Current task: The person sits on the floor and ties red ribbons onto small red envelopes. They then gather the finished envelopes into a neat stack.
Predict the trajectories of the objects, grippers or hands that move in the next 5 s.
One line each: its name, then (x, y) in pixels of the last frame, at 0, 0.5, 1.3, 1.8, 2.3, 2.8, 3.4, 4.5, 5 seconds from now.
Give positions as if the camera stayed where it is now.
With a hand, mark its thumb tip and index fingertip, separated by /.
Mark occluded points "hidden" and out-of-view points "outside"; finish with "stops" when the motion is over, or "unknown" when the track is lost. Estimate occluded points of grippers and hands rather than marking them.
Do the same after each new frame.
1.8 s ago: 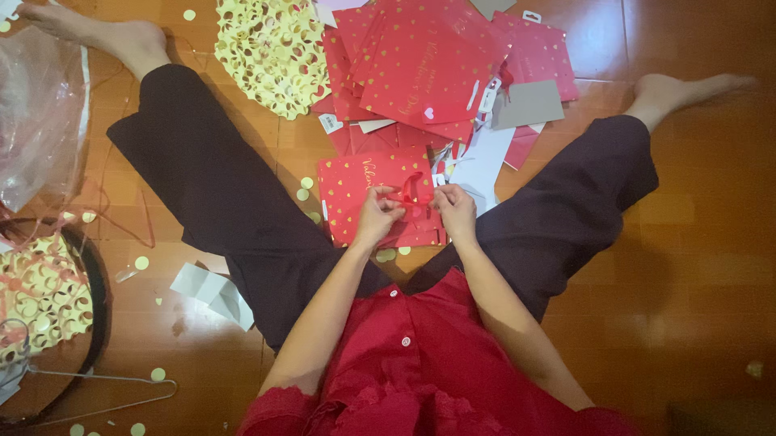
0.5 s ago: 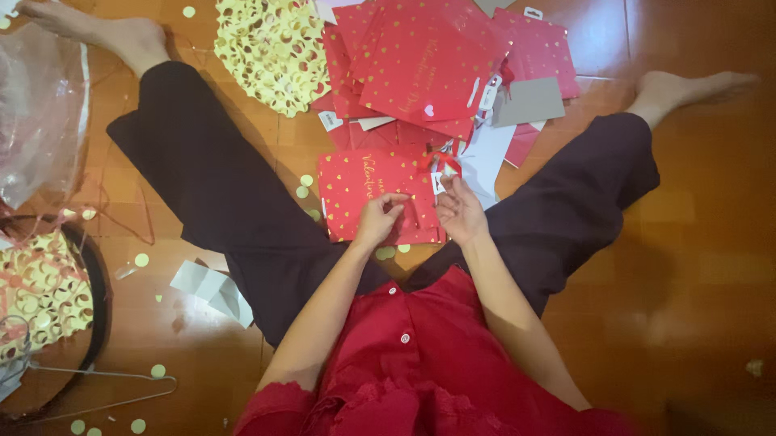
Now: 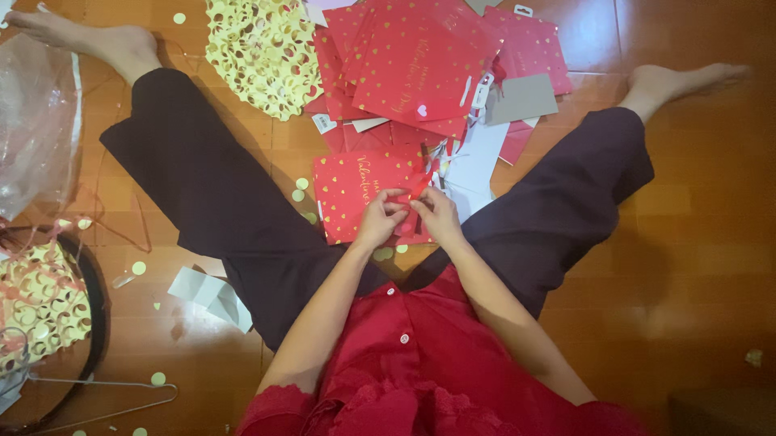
left hand: (405, 213)/(403, 194) (399, 211)/(396, 179) (401, 211)/(402, 191) (400, 207)/(401, 195) (387, 191)/(400, 193) (402, 201)/(399, 206) (402, 202)/(394, 201) (412, 208)/(410, 200) (409, 209)/(406, 208)
right hand: (414, 203)/(420, 200) (411, 210)/(409, 204) (418, 209)/(417, 204) (416, 199)/(410, 200) (414, 208)/(412, 203) (416, 203)/(412, 198) (418, 203)/(411, 196) (419, 205)/(418, 201) (442, 196)/(443, 181)

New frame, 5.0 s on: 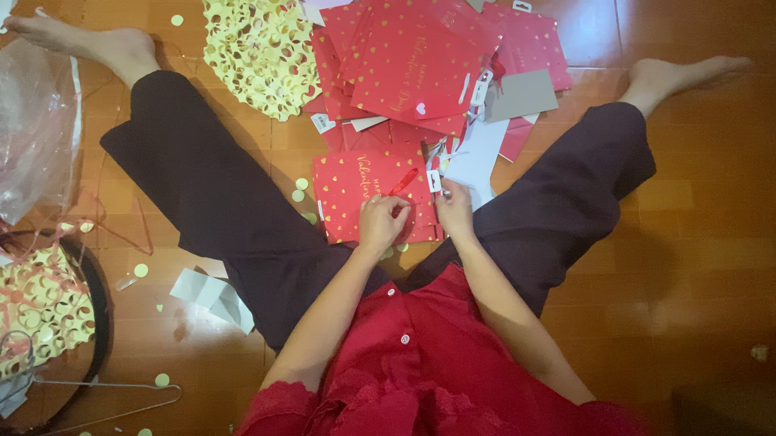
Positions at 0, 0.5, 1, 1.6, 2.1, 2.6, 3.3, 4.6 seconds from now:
right hand: (441, 194)/(442, 179) (424, 215)/(437, 194) (414, 225)/(427, 197) (418, 213)/(420, 188) (425, 204)/(425, 188) (418, 206)/(418, 202) (424, 205)/(425, 202) (440, 188)/(439, 173)

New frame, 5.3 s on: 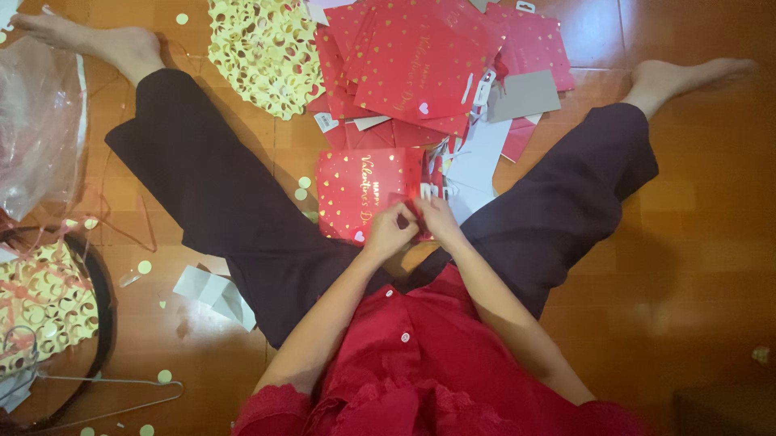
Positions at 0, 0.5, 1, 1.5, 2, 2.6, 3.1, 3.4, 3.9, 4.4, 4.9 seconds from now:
red Valentine's gift bag with red ribbon: (369, 195) (382, 157) (429, 56) stops
red Valentine's gift bag with white ribbon: hidden (377, 201) (377, 201) (377, 201) (376, 198) (379, 199) (414, 215) (420, 214) (392, 189) (390, 194) (386, 196)
left hand: (414, 224)/(409, 221) (397, 219)/(395, 213) (398, 221)/(397, 216) (402, 225)/(396, 204) (411, 225)/(410, 204) (411, 221)/(402, 211) (391, 186)/(393, 171) (409, 201)/(413, 188) (404, 197)/(403, 180) (418, 191)/(417, 181) (423, 207)/(424, 198)
right hand: (418, 199)/(415, 210) (435, 194)/(434, 189) (488, 89)/(501, 78) (437, 189)/(436, 186) (428, 197)/(428, 191) (426, 202)/(425, 200) (460, 199)/(445, 193) (468, 190)/(459, 187) (436, 195)/(430, 193) (448, 188)/(448, 183) (452, 192)/(445, 189)

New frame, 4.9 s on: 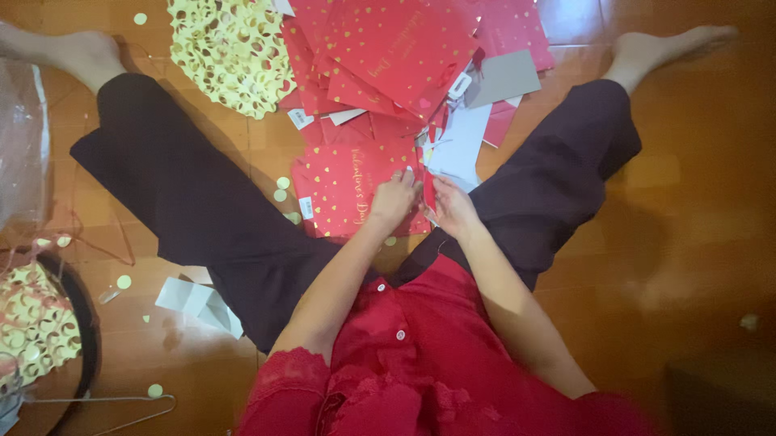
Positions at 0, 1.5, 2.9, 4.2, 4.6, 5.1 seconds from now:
left hand: (410, 196)/(409, 187) (388, 204)/(385, 201) (390, 203)/(386, 203) (389, 196)/(390, 194) (391, 202)/(386, 201) (390, 204)/(385, 204)
right hand: (437, 179)/(430, 176) (401, 203)/(399, 195) (400, 196)/(401, 194) (407, 199)/(412, 186) (403, 200)/(403, 192) (404, 204)/(397, 199)

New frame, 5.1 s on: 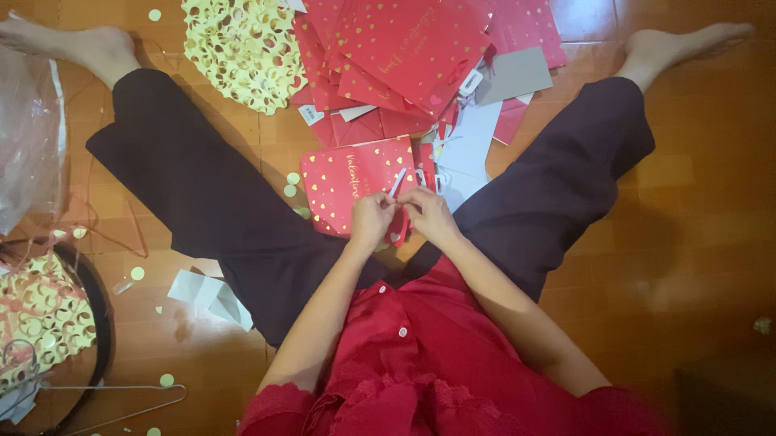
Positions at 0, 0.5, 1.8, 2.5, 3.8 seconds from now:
red Valentine's gift bag with white ribbon: (358, 188) (358, 187) (361, 188) (357, 188) (369, 177)
left hand: (395, 204)/(390, 204) (377, 186)/(375, 174) (399, 203)/(395, 203) (399, 203)/(392, 204) (398, 214)/(382, 202)
right hand: (408, 205)/(402, 199) (406, 207)/(404, 202) (421, 193)/(423, 186) (417, 201)/(413, 192) (419, 198)/(418, 196)

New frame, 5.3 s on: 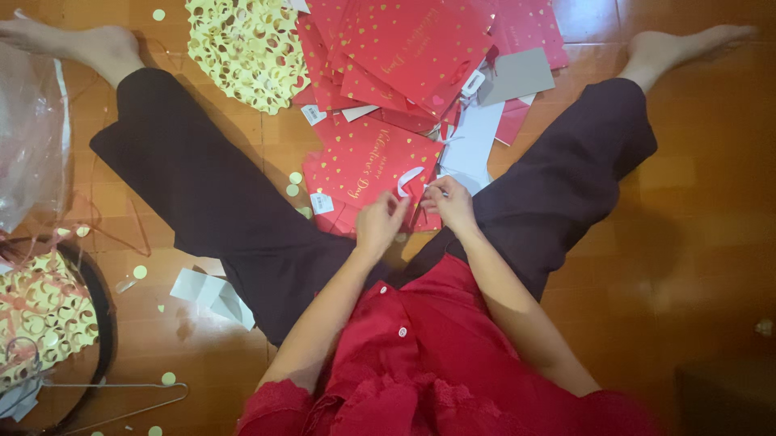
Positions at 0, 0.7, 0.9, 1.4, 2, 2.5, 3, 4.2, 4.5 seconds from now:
red Valentine's gift bag with white ribbon: (378, 173) (379, 172) (380, 172) (378, 172) (374, 176) (379, 169) (381, 161) (421, 46) (421, 46)
left hand: (405, 198)/(391, 204) (406, 192)/(402, 200) (401, 188)/(396, 185) (410, 188)/(411, 187) (410, 215)/(398, 200) (411, 211)/(398, 197) (418, 206)/(409, 190) (408, 216)/(404, 204) (405, 212)/(399, 199)
right hand: (432, 188)/(430, 186) (424, 191)/(425, 189) (422, 194)/(421, 197) (421, 194)/(420, 196) (420, 206)/(415, 197) (437, 207)/(428, 207) (427, 183)/(419, 169) (458, 128)/(467, 115) (424, 186)/(423, 181)

